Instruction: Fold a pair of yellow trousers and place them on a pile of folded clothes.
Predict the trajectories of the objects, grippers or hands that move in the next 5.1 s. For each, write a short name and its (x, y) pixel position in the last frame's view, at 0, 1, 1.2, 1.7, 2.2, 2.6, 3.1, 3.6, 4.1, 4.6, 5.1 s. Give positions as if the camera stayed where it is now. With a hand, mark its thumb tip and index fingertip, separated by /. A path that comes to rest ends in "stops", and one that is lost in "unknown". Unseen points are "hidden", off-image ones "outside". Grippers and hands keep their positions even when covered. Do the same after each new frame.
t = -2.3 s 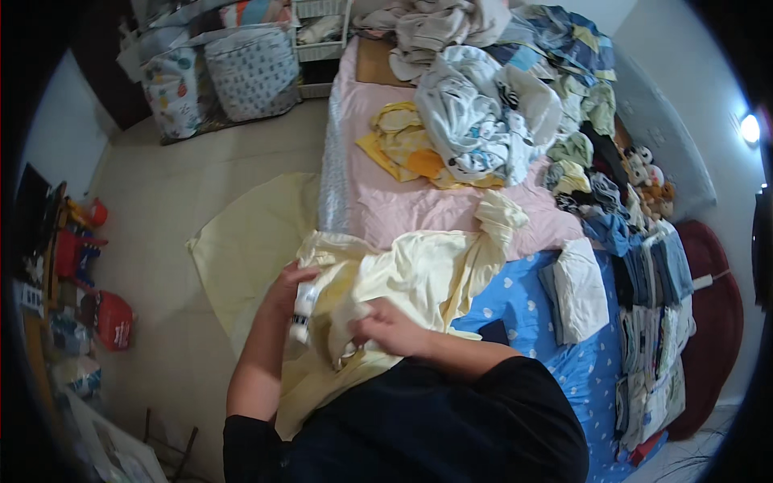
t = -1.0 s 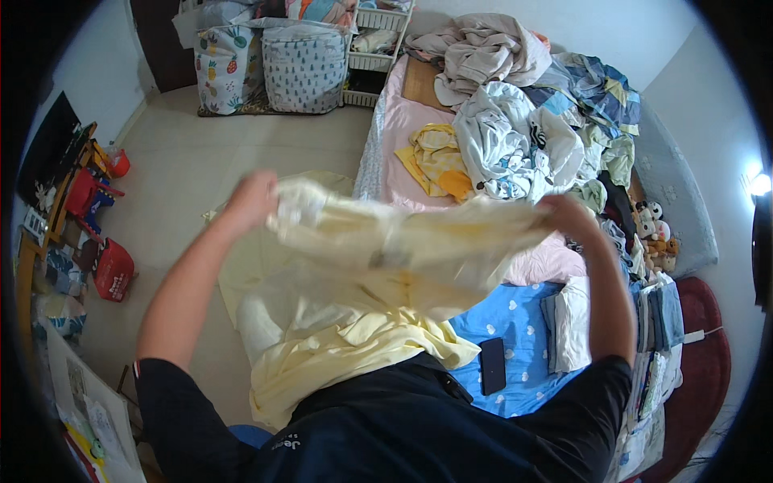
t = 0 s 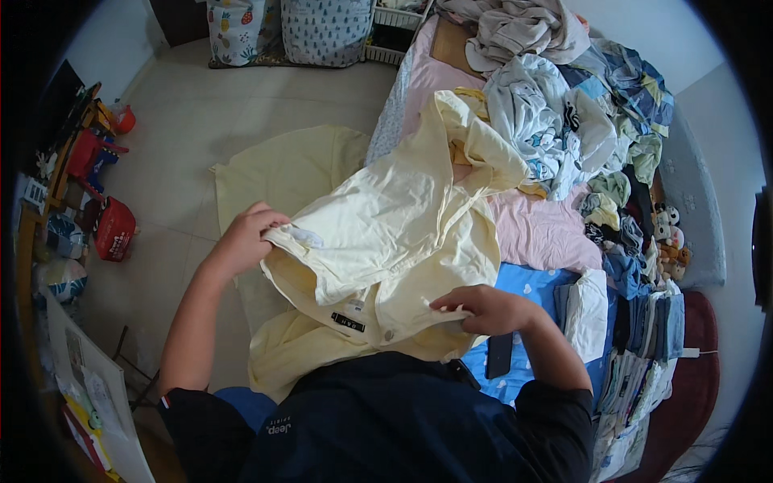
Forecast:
pale yellow trousers: (405, 229) (403, 234) (407, 236) (405, 246) stops
left hand: (270, 241)/(286, 227) (356, 325)/(357, 313) (363, 332)/(356, 316) (376, 334)/(360, 308) stops
right hand: (463, 326)/(435, 307) (379, 349)/(366, 319) (401, 326)/(390, 309) (502, 342)/(515, 338) (487, 359)/(515, 349) stops

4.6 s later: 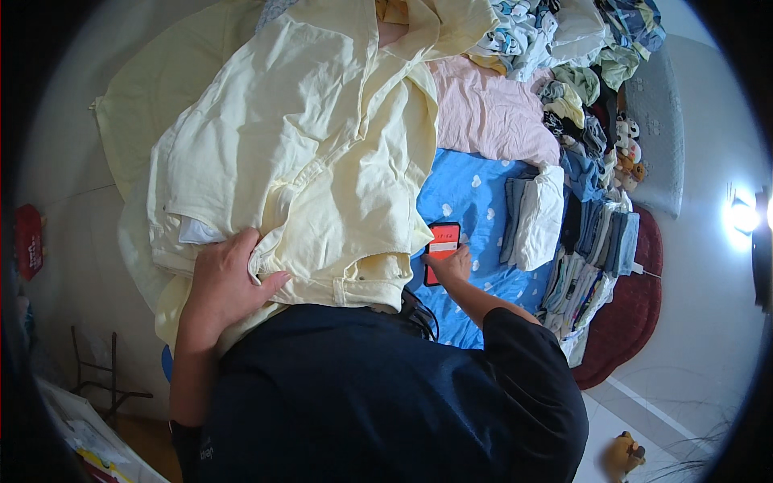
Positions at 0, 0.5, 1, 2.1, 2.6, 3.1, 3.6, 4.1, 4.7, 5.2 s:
pale yellow trousers: (316, 142) (315, 141) (317, 141) (306, 130) (299, 126) (303, 126) (302, 127) (314, 140) stops
black smartphone: (441, 252) (441, 252) hidden (454, 271) (453, 292) stops

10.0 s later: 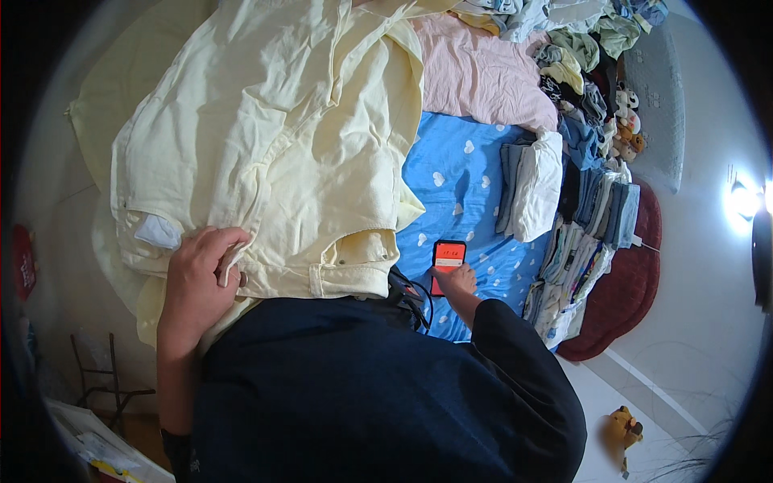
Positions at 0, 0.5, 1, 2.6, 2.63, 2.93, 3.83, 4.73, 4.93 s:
pale yellow trousers: (289, 121) (283, 117) (281, 110) (272, 69) (272, 68) (278, 70) (280, 78) (274, 89) (274, 89)
black smartphone: (447, 267) (447, 268) (445, 294) hidden hidden hidden hidden hidden hidden
left hand: (227, 267)/(240, 238) (234, 264)/(245, 240) (191, 255)/(185, 229) (252, 115)/(240, 130) (254, 113)/(244, 127) (256, 104)/(240, 118) (227, 190)/(213, 155) (214, 238)/(212, 213) (237, 162)/(227, 156)
right hand: (431, 272)/(462, 270) (437, 246)/(471, 225) (288, 189)/(282, 177) (244, 149)/(242, 140) (246, 150)/(243, 142) (248, 218)/(233, 202) (231, 193)/(239, 181) (243, 212)/(240, 205) (243, 212)/(240, 204)

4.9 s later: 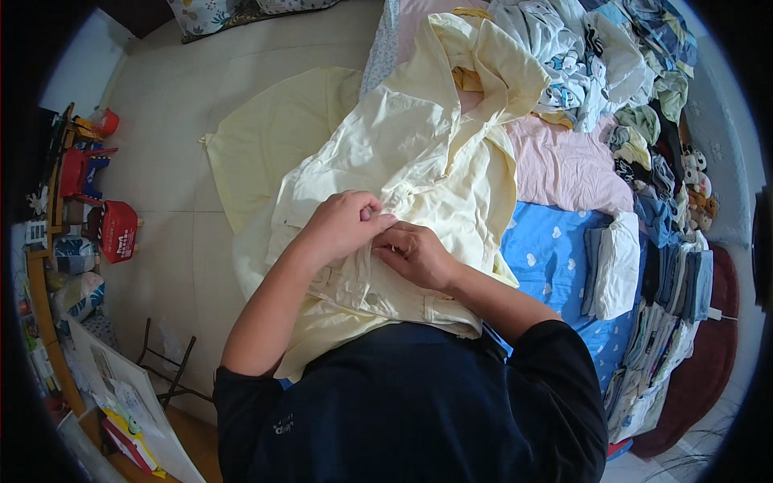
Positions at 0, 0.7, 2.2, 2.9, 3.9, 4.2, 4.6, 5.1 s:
pale yellow trousers: (414, 173) (413, 172) (404, 179) (405, 180) (397, 182) stops
left hand: (384, 218)/(375, 214) (396, 230)/(381, 219) (356, 303)/(356, 283) (351, 287)/(351, 283) (349, 284)/(347, 278) (353, 291)/(352, 281) (353, 294)/(352, 282) (349, 296)/(351, 287)
right hand: (382, 255)/(381, 249) (382, 259)/(380, 251) (388, 313)/(393, 287) (384, 309)/(388, 288) (373, 296)/(378, 290) (374, 295)/(380, 290) (375, 297)/(380, 289) (374, 291)/(377, 283)

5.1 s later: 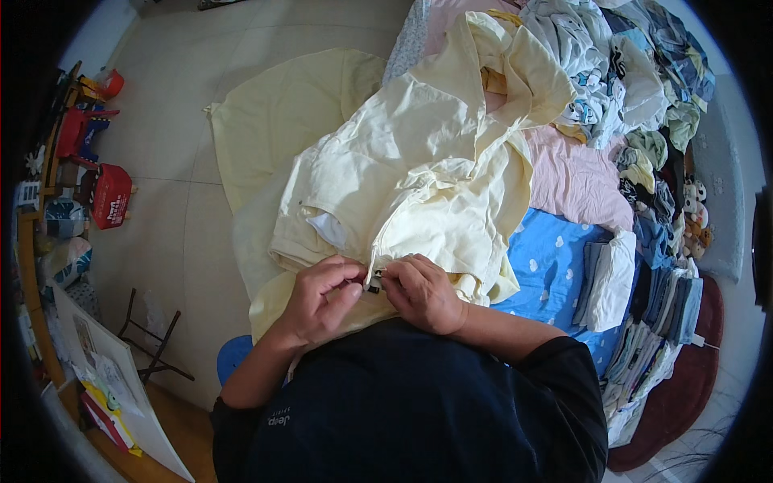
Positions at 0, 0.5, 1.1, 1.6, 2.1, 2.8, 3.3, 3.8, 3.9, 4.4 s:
left hand: (359, 286)/(362, 276) (367, 276)/(368, 272) (376, 278)/(378, 271) (373, 285)/(372, 270) (363, 291)/(369, 262) (358, 288)/(364, 279) (352, 274)/(365, 257) (355, 278)/(363, 267) (351, 283)/(356, 271) (292, 264)/(283, 233)
right hand: (385, 283)/(390, 274) (386, 280)/(387, 270) (388, 273)/(390, 268) (386, 275)/(384, 262) (381, 276)/(382, 259) (378, 273)/(388, 258) (376, 271)/(388, 256) (374, 272)/(385, 259) (382, 271)/(391, 262) (444, 312)/(450, 280)

